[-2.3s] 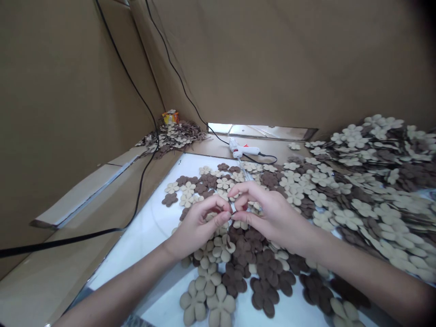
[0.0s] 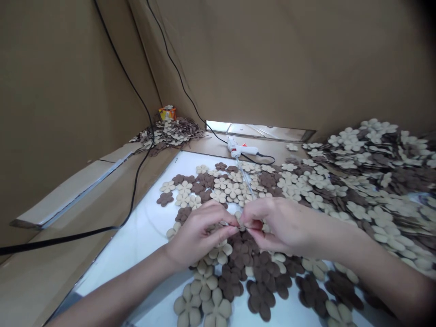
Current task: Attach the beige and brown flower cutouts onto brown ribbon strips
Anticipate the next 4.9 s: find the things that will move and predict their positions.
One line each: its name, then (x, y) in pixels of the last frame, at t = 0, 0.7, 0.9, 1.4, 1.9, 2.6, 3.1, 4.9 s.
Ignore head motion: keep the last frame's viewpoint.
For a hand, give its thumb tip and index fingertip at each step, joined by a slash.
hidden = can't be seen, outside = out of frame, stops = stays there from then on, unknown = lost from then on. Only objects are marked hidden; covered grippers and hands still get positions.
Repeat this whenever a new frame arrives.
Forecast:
brown stitched ribbon strip: (242, 228) (227, 216) (226, 218) (227, 218) (226, 221) (227, 224) hidden hidden
left hand: (236, 229)/(238, 230) (221, 219)/(225, 219) (222, 220)/(225, 219) (222, 222)/(226, 219) (223, 221)/(224, 220) (226, 225)/(227, 225) (225, 225)/(227, 230) (228, 226)/(233, 219)
right hand: (256, 227)/(247, 228) (231, 221)/(230, 219) (228, 224)/(230, 225) (233, 219)/(232, 225) (230, 222)/(231, 220) (235, 223)/(234, 229) (234, 227)/(241, 234) (324, 179)/(326, 198)

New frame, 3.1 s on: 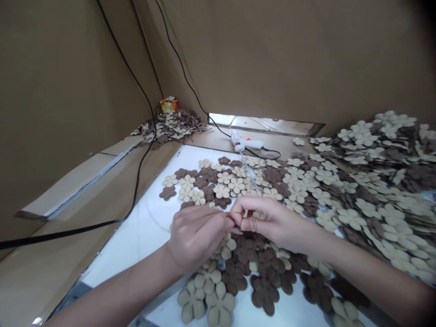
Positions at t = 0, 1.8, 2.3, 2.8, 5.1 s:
left hand: (229, 220)/(231, 226) (233, 222)/(239, 214) (157, 162)/(165, 173) (233, 288)/(233, 302) outside
right hand: (239, 223)/(246, 230) (348, 174)/(345, 196) unknown

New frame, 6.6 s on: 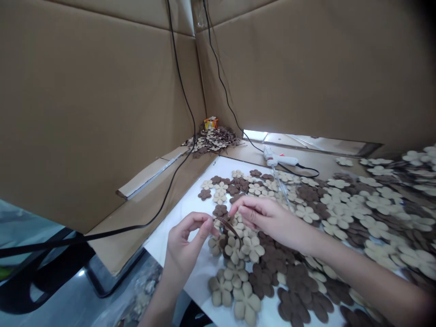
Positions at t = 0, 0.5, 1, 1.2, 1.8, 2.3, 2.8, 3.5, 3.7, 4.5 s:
brown stitched ribbon strip: (225, 223) (228, 223) (242, 221) (236, 216) (242, 217) (243, 227) (249, 236) (259, 237) (262, 225) (266, 223)
left hand: (211, 221)/(212, 225) (222, 223)/(227, 227) (231, 228)/(234, 228) (235, 227)/(237, 229) (243, 230)/(244, 231) (251, 238)/(251, 244) (253, 243)/(251, 246) (256, 254)/(257, 255) (244, 248)/(246, 250) (189, 203)/(190, 233)
right hand: (238, 209)/(231, 217) (233, 223)/(230, 222) (237, 212)/(236, 224) (241, 211)/(240, 222) (246, 208)/(242, 218) (248, 216)/(242, 223) (253, 219)/(241, 219) (261, 216)/(261, 224) (268, 205)/(267, 215) (271, 201)/(271, 212)

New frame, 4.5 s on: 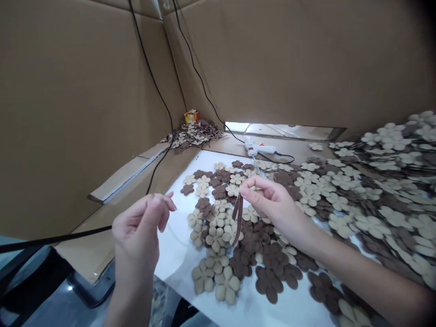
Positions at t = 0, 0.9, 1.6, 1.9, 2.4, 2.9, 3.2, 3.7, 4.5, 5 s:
brown stitched ribbon strip: (238, 211) (238, 205) (239, 204) (244, 198) (248, 195) (250, 196) (246, 201) (235, 209) (218, 190) (197, 211)
left hand: (158, 200)/(161, 231) (244, 198)/(246, 208) (247, 209)/(251, 210) (251, 212)/(254, 207) (254, 217)/(255, 209) (255, 229)/(257, 214) (239, 214)/(246, 195) (240, 201)/(240, 209) (212, 188)/(213, 192) (195, 206)/(190, 217)
right hand: (242, 189)/(244, 200) (241, 190)/(242, 198) (241, 193)/(243, 201) (248, 181)/(250, 191) (254, 174)/(256, 184) (255, 172)/(259, 186) (250, 180)/(252, 196) (241, 191)/(242, 205) (239, 192)/(234, 200) (208, 206)/(218, 211)

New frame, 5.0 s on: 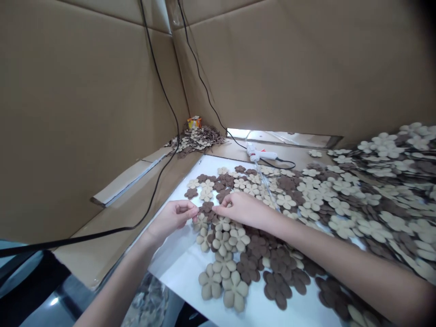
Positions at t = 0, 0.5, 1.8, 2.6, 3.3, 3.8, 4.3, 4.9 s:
brown stitched ribbon strip: (203, 213) (199, 213) (225, 194) (231, 191) (232, 194) (230, 194) (234, 195) (241, 200)
left hand: (202, 209)/(197, 220) (200, 213)/(197, 223) (228, 193)/(226, 196) (231, 188)/(234, 187) (234, 189)/(238, 191) (231, 189)/(235, 189) (235, 193)/(238, 193) (244, 196)/(249, 199)
right hand: (215, 209)/(224, 214) (222, 204)/(218, 203) (247, 199)/(248, 205) (241, 201)/(243, 196) (243, 200)/(244, 200) (242, 202)/(244, 207) (260, 172)/(262, 177) (249, 191)/(248, 194)

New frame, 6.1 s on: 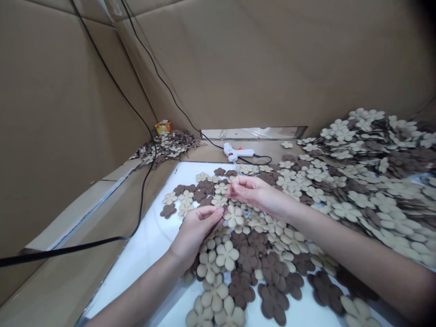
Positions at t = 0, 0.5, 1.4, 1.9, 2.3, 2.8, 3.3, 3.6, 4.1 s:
brown stitched ribbon strip: (224, 212) (227, 215) (228, 217) (227, 220) (227, 221) (227, 215) (227, 216) (227, 215) (226, 226)
left hand: (224, 210)/(227, 214) (228, 216)/(231, 222) (229, 218)/(232, 221) (230, 220)/(232, 220) (228, 217)/(233, 218) (228, 215)/(231, 218) (228, 216)/(232, 219) (228, 215)/(231, 219) (230, 220)/(231, 221)
right hand: (231, 186)/(235, 193) (235, 181)/(242, 187) (239, 224)/(236, 222) (240, 222)/(239, 227) (240, 212)/(240, 219) (243, 217)/(238, 218) (239, 219)/(240, 225) (241, 216)/(239, 224) (243, 208)/(239, 216)

